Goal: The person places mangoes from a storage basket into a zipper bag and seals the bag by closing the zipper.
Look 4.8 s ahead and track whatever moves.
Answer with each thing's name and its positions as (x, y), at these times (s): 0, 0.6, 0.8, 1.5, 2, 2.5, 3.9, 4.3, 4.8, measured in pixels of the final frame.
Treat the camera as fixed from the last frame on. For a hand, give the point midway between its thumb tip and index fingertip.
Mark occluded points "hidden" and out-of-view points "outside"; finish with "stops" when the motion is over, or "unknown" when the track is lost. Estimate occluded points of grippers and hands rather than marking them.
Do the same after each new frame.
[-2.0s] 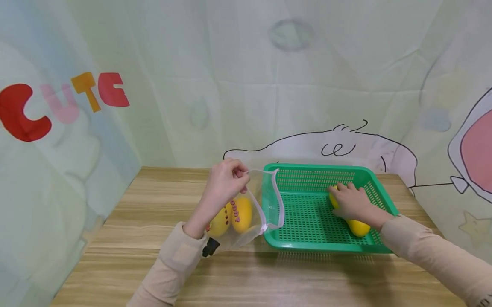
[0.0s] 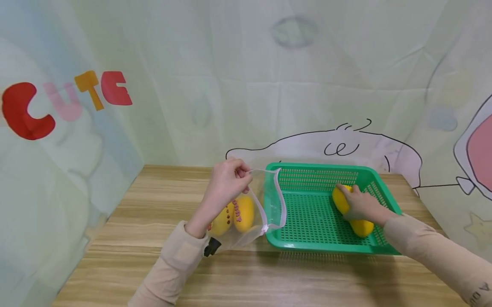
large yellow mango: (352, 211) (353, 210) (352, 207) (344, 204) (338, 202) (332, 203) (313, 200) (305, 193) (292, 186)
right hand: (329, 200) (329, 198) (328, 195) (323, 190) (318, 189) (313, 190) (298, 187) (293, 180) (282, 174)

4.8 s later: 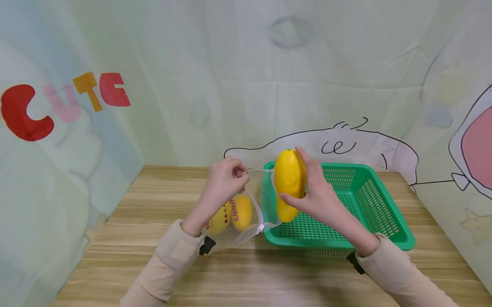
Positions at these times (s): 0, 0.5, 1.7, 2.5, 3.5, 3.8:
large yellow mango: (289, 184) (277, 186) (263, 198) (232, 215) stops
right hand: (279, 172) (268, 174) (258, 183) (264, 190) (266, 176) (266, 177)

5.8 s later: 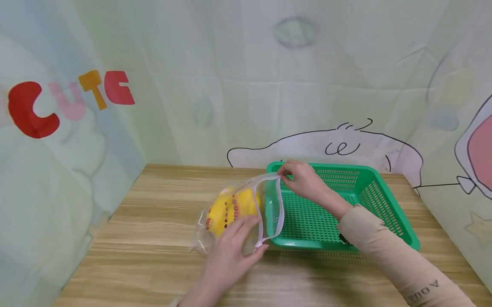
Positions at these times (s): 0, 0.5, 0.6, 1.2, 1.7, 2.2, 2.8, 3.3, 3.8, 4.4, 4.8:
large yellow mango: (236, 212) (236, 212) (236, 212) (236, 212) (236, 212) (233, 212) (229, 206) (225, 203) (221, 204) (216, 206) (215, 207)
clear zipper bag with pink zipper: (241, 212) (241, 213) (240, 212) (240, 213) (239, 213) (237, 211) (235, 205) (229, 206) (224, 204) (221, 205) (220, 207)
left hand: (256, 232) (250, 243) (249, 244) (247, 246) (240, 246) (228, 240) (208, 228) (189, 215) (176, 205) (164, 198) (162, 195)

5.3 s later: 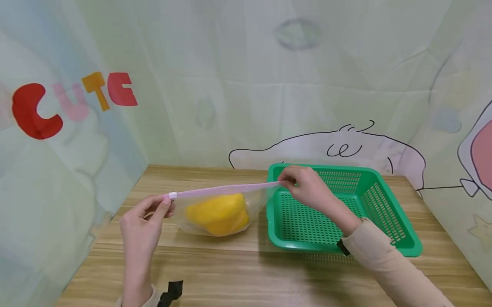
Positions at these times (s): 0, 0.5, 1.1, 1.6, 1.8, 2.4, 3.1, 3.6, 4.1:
right hand: (271, 183) (265, 183) (246, 180) (226, 181) (216, 184) (188, 190) (169, 193) stops

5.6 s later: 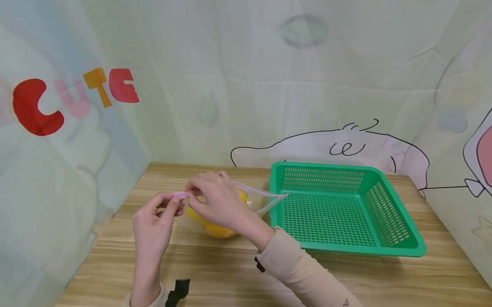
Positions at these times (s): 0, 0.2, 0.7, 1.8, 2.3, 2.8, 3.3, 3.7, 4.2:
right hand: (181, 194) (182, 193) (185, 194) (189, 194) (191, 194) (194, 193) (196, 194) stops

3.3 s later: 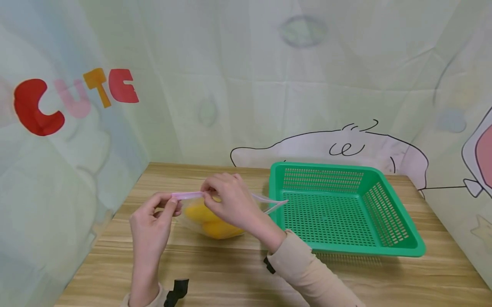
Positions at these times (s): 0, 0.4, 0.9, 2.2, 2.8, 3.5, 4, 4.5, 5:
right hand: (196, 194) (197, 193) (198, 194) (202, 194) (204, 193) (206, 193) (208, 192) stops

